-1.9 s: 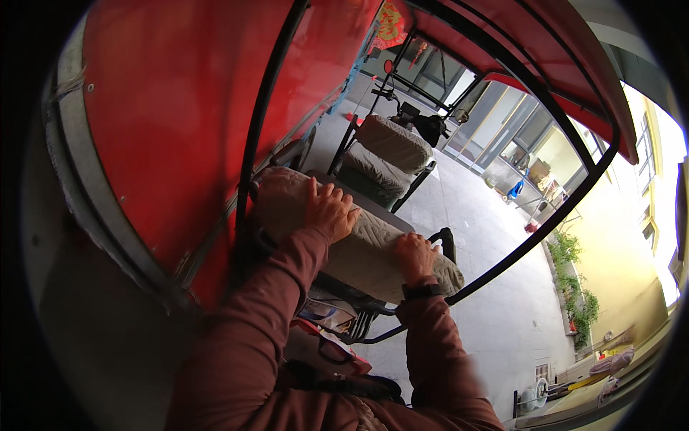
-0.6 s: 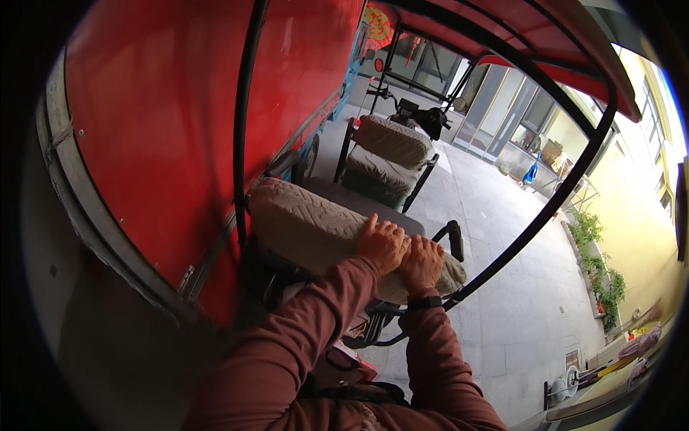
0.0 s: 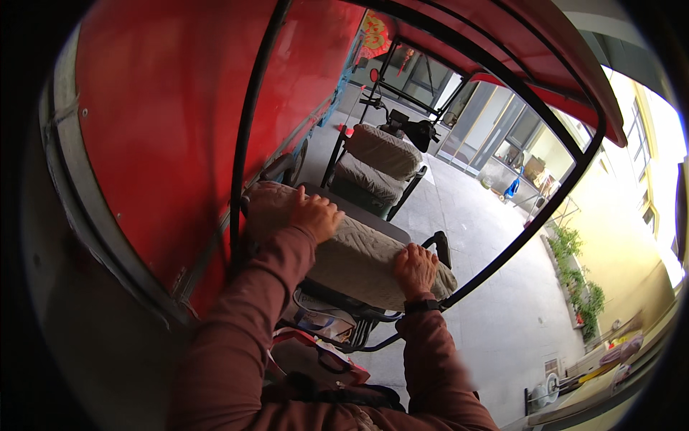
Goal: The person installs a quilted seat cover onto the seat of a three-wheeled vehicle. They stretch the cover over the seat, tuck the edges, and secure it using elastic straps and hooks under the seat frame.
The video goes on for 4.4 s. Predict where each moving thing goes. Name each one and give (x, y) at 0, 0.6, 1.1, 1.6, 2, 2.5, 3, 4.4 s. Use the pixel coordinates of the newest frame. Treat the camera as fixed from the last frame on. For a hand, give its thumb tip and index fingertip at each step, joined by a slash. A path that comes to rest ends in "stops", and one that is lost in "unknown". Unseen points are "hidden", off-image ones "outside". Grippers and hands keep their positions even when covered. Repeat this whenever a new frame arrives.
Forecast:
right hand: (402, 251)/(408, 249) (417, 260)/(424, 256) (392, 246)/(399, 244) (396, 249)/(402, 247) (396, 249)/(402, 248) (399, 249)/(405, 251) (416, 253)/(423, 247) (369, 242)/(377, 232)

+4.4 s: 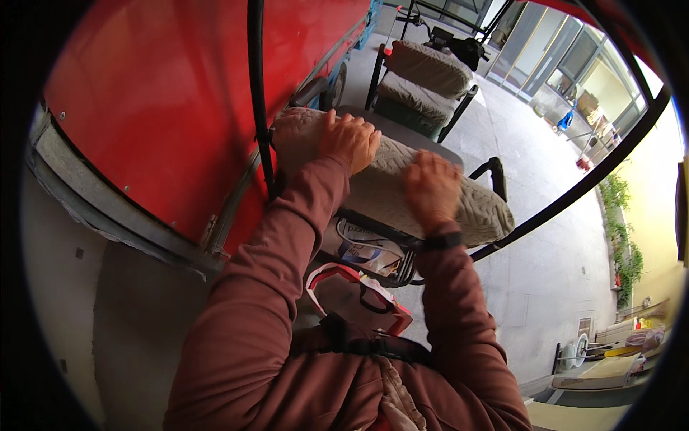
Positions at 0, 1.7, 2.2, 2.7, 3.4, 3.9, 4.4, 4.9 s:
grey quilted seat cover: (385, 181) (398, 181) (404, 188) (404, 190) (404, 189) (392, 182) (382, 175) (415, 190)
left hand: (375, 132)/(367, 134) (324, 111)/(318, 108) (309, 105)/(307, 100) (301, 103)/(299, 97) (304, 101)/(301, 96) (300, 99)/(297, 93) (295, 96)/(289, 93) (431, 167)/(432, 159)
right hand: (416, 169)/(424, 157) (345, 148)/(358, 132) (508, 219)/(497, 212) (506, 210)/(506, 214) (510, 209)/(508, 214) (531, 227)/(534, 218) (477, 177)/(483, 171) (454, 181)/(457, 177)

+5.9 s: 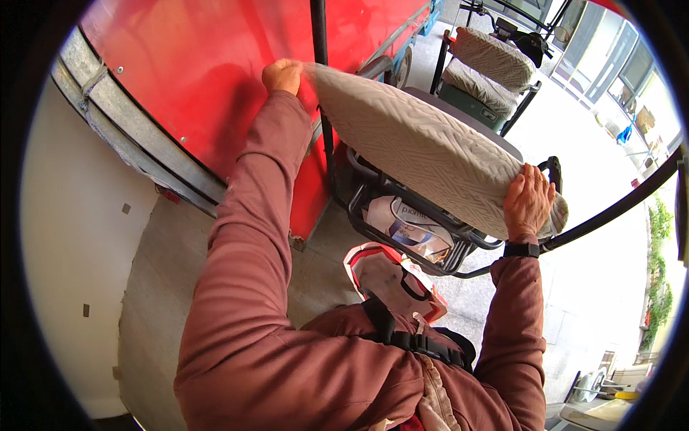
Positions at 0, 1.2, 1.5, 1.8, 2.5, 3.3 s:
grey quilted seat cover: (431, 149) (438, 152) (439, 153) (438, 152) (443, 153) (442, 157)
left hand: (292, 58)/(293, 65) (396, 168)/(396, 166) (400, 173)/(399, 167) (396, 170)/(398, 166) (382, 170)/(390, 162) (401, 179)/(406, 175)

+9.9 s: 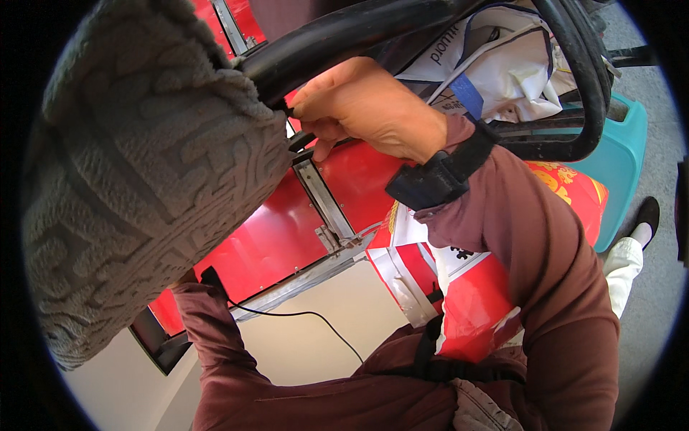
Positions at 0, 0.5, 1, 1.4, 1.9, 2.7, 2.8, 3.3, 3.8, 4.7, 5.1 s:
grey quilted seat cover: (145, 178) (138, 182) (136, 183) (145, 186) (126, 192) (149, 184) (148, 190) (205, 157) (269, 106) (301, 36) (291, 43)
right hand: (293, 110)/(301, 124) (331, 116)/(332, 126) (336, 112)/(334, 121) (322, 115)/(321, 124) (322, 109)/(329, 122) (308, 135)/(317, 136) (310, 135)/(318, 138) (316, 136)/(317, 127) (337, 118)/(334, 113) (387, 92)/(375, 84) (406, 64)/(402, 61)

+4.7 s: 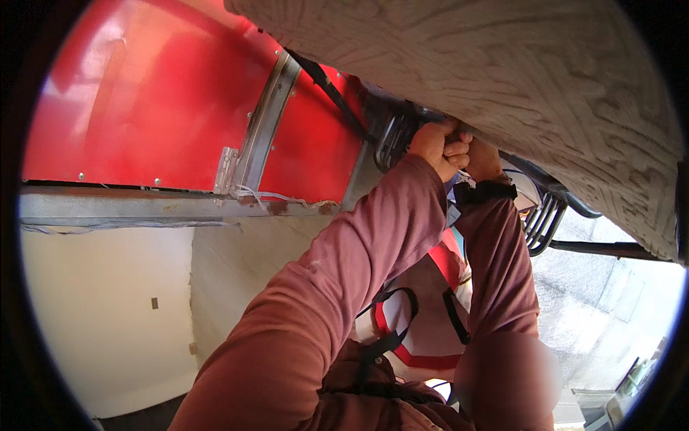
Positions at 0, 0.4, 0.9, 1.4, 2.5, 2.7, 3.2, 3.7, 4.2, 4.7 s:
grey quilted seat cover: (506, 81) (508, 79) (521, 74) (507, 48) (570, 85) (573, 84) (596, 93) (538, 38) (549, 50) (544, 61)
left hand: (452, 119)/(459, 119) (440, 116)/(440, 123) (440, 141)/(435, 146) (355, 75)/(370, 76) outside outside outside outside outside outside
right hand: (450, 137)/(446, 122) (457, 133)/(445, 122) (470, 138)/(467, 135) (616, 268)/(610, 263) unknown

